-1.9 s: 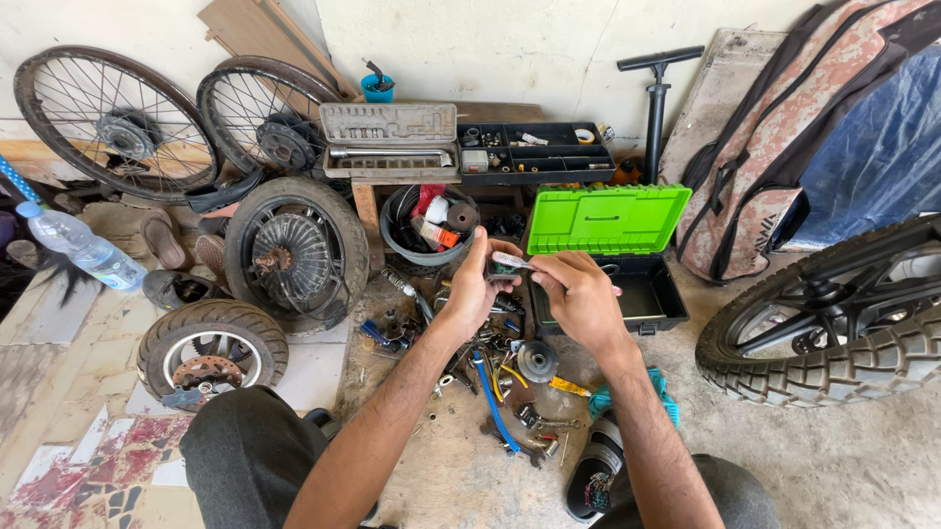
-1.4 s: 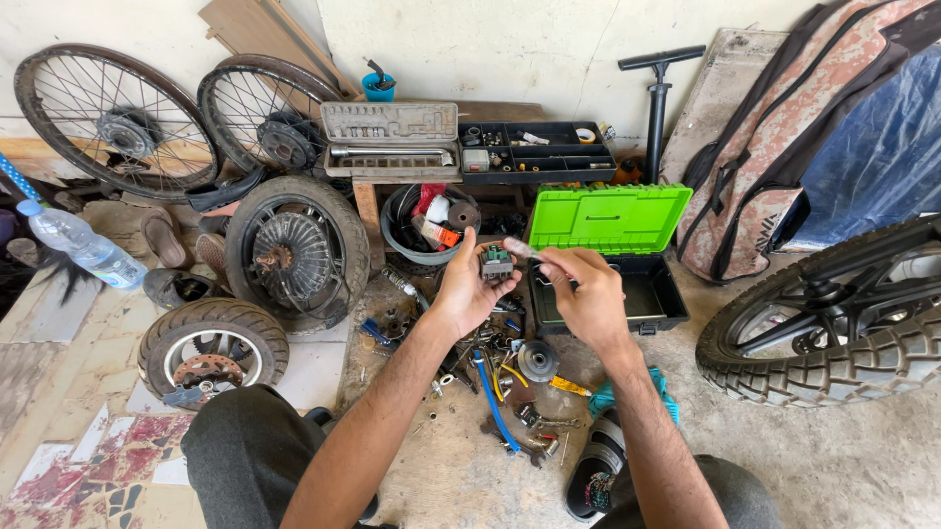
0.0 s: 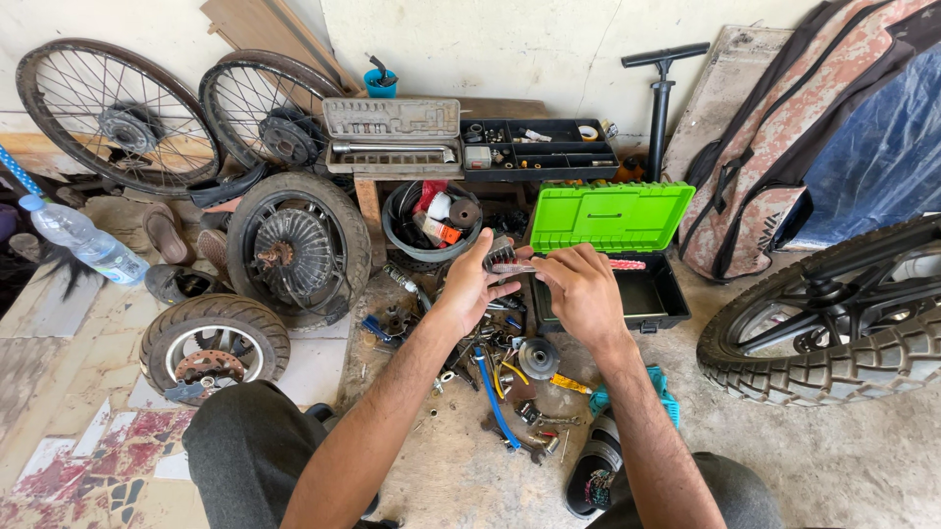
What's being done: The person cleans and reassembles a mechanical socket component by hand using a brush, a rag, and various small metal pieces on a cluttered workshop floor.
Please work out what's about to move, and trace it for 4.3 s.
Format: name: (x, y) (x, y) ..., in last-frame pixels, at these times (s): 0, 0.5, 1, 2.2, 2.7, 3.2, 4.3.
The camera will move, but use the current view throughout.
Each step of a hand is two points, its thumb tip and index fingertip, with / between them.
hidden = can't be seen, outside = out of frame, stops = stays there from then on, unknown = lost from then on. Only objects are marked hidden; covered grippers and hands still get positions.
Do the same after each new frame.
small gray finned metal component with green socket: (500, 257) (502, 256) (498, 258) (500, 253) (500, 252) (488, 239) (482, 231)
red and white toothbrush: (568, 266) (569, 264) (574, 264) (535, 277) (529, 277) (547, 278) (543, 281)
left hand: (485, 230)/(511, 240) (492, 232)/(512, 241) (499, 241)/(506, 248) (478, 239)/(519, 241) (477, 239)/(506, 247) (489, 255)/(484, 227) (487, 249)/(476, 224)
right hand: (544, 276)/(536, 261) (547, 275)/(538, 261) (555, 277)/(538, 261) (524, 277)/(525, 267) (513, 279)/(516, 268) (535, 271)/(540, 247) (534, 273)/(534, 256)

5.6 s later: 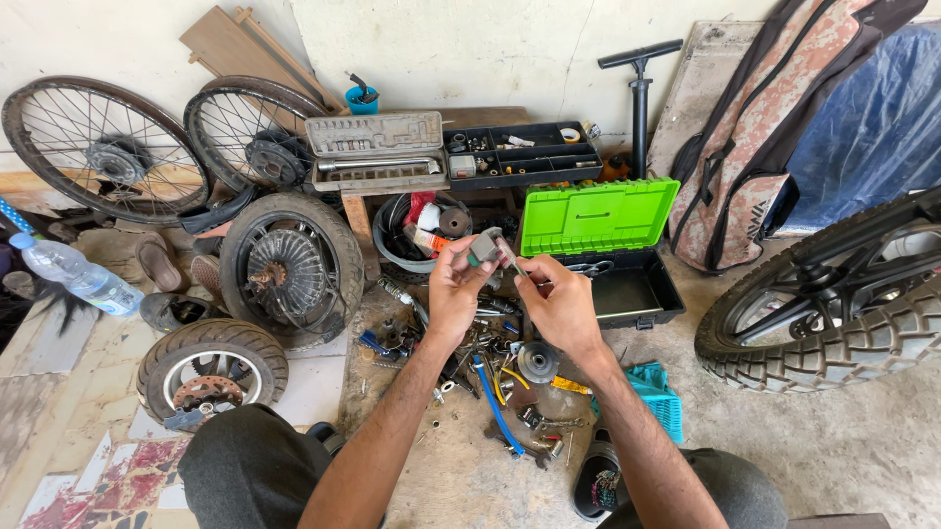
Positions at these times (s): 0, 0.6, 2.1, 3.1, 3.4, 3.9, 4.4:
red and white toothbrush: (528, 281) (538, 290) (536, 280) (545, 288) (544, 295) (542, 294) (536, 289)

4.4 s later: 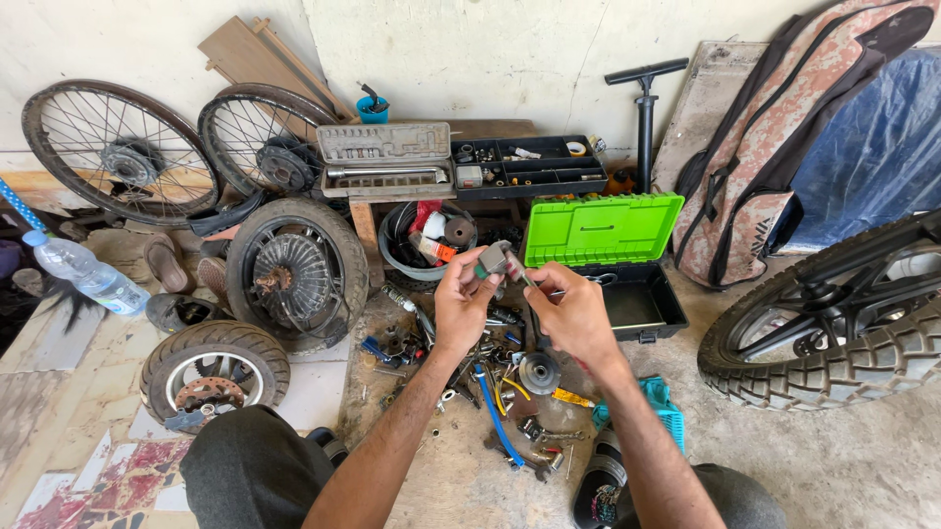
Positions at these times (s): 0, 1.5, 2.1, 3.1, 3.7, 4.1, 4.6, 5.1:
small gray finned metal component with green socket: (493, 260) (501, 266) (501, 261) (497, 265) (490, 266) (475, 276) (462, 265) (450, 266)
red and white toothbrush: (541, 297) (537, 291) (528, 300) (545, 279) (549, 277) (513, 283) (487, 271) (472, 270)
left hand: (498, 275)/(488, 251) (494, 276)/(496, 255) (491, 275)/(495, 253) (487, 275)/(490, 255) (482, 275)/(485, 254) (481, 291)/(481, 265) (471, 273)/(462, 252) (460, 275)/(447, 256)
right hand: (529, 292)/(525, 281) (524, 283)/(524, 271) (512, 294)/(508, 282) (532, 276)/(533, 259) (539, 270)/(542, 256) (510, 287)/(507, 270) (489, 276)/(489, 261) (476, 276)/(478, 263)

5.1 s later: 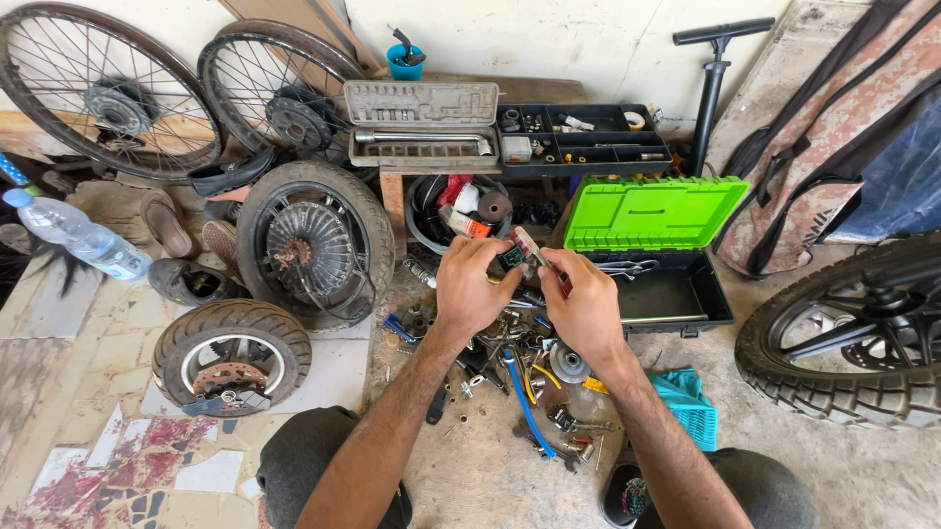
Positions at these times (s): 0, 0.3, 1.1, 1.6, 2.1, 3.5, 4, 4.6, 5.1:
small gray finned metal component with green socket: (510, 257) (505, 252) (523, 256) (541, 264) (543, 266) (531, 212) (522, 172) (515, 178) (514, 179)
red and white toothbrush: (551, 270) (566, 263) (593, 289) (571, 308) (577, 313) (579, 298) stops
left hand: (520, 267)/(508, 246) (516, 262)/(499, 244) (534, 264)/(523, 257) (545, 262)/(535, 262) (546, 266)/(537, 266) (525, 213)/(521, 215) (496, 193)/(489, 182) (514, 203)/(498, 182) (518, 206)/(499, 183)
right hand: (544, 272)/(546, 256) (559, 262)/(562, 246) (581, 273)/(583, 276) (562, 311)/(570, 307) (563, 313)/(571, 308) (541, 232)/(540, 192) (527, 188)/(530, 159) (521, 194)/(521, 167) (522, 194)/(518, 167)

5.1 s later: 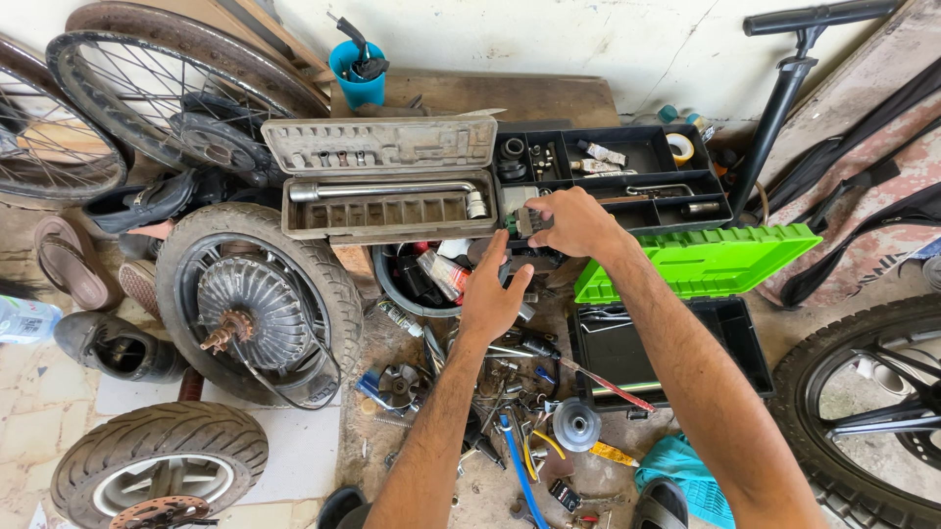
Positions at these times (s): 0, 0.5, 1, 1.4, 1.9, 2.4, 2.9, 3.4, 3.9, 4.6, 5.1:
small gray finned metal component with green socket: (522, 222) (521, 221) (593, 179) (591, 188) (592, 192) (589, 195) (582, 200) stops
left hand: (529, 269)/(501, 231) (528, 270)/(499, 230) (523, 259)/(507, 230) (531, 221)/(544, 189) (535, 216)/(546, 199) (529, 211)/(545, 203) (512, 229)/(537, 187) (519, 219)/(545, 202) (501, 228)/(496, 201) (492, 225)/(494, 200) (513, 230)/(545, 226)
right hand: (533, 245)/(526, 204) (532, 247)/(526, 207) (587, 202)/(594, 187) (591, 209)/(593, 192) (591, 213)/(600, 194) (590, 214)/(594, 196) (581, 220)/(590, 200) (577, 224)/(590, 201) stops

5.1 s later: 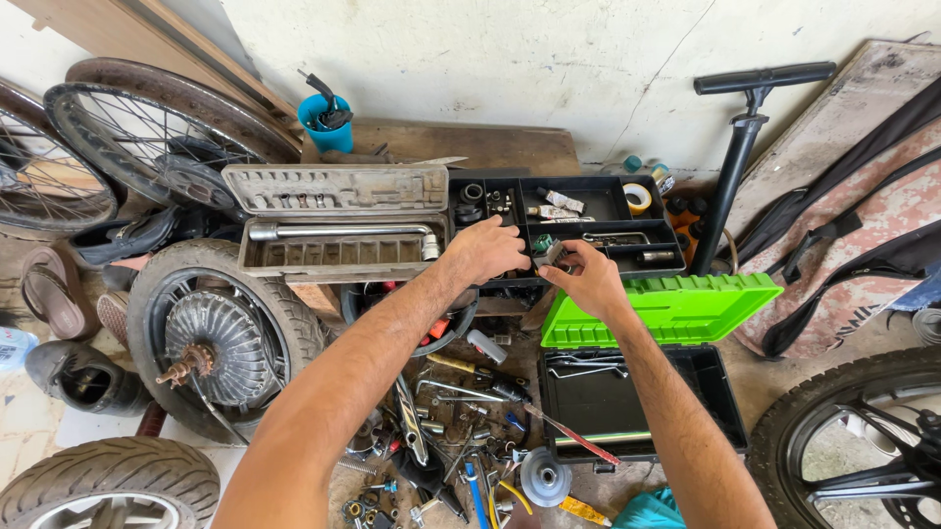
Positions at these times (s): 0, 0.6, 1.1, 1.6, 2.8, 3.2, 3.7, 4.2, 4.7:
small gray finned metal component with green socket: (548, 250) (547, 250) (579, 233) (585, 234) (492, 213) (477, 221) stops
left hand: (486, 273)/(517, 270) (492, 267)/(518, 270) (502, 268)/(516, 253) (499, 252)/(502, 251) (504, 229)/(493, 224) (485, 240)/(475, 225) (482, 235)/(473, 223) stops
right hand: (543, 272)/(559, 251) (541, 273)/(557, 252) (574, 249)/(578, 241) (580, 250)/(584, 241) (526, 252)/(538, 220) (527, 271)/(507, 245) (511, 265)/(510, 248) (509, 266)/(506, 250) (517, 239)/(524, 229)

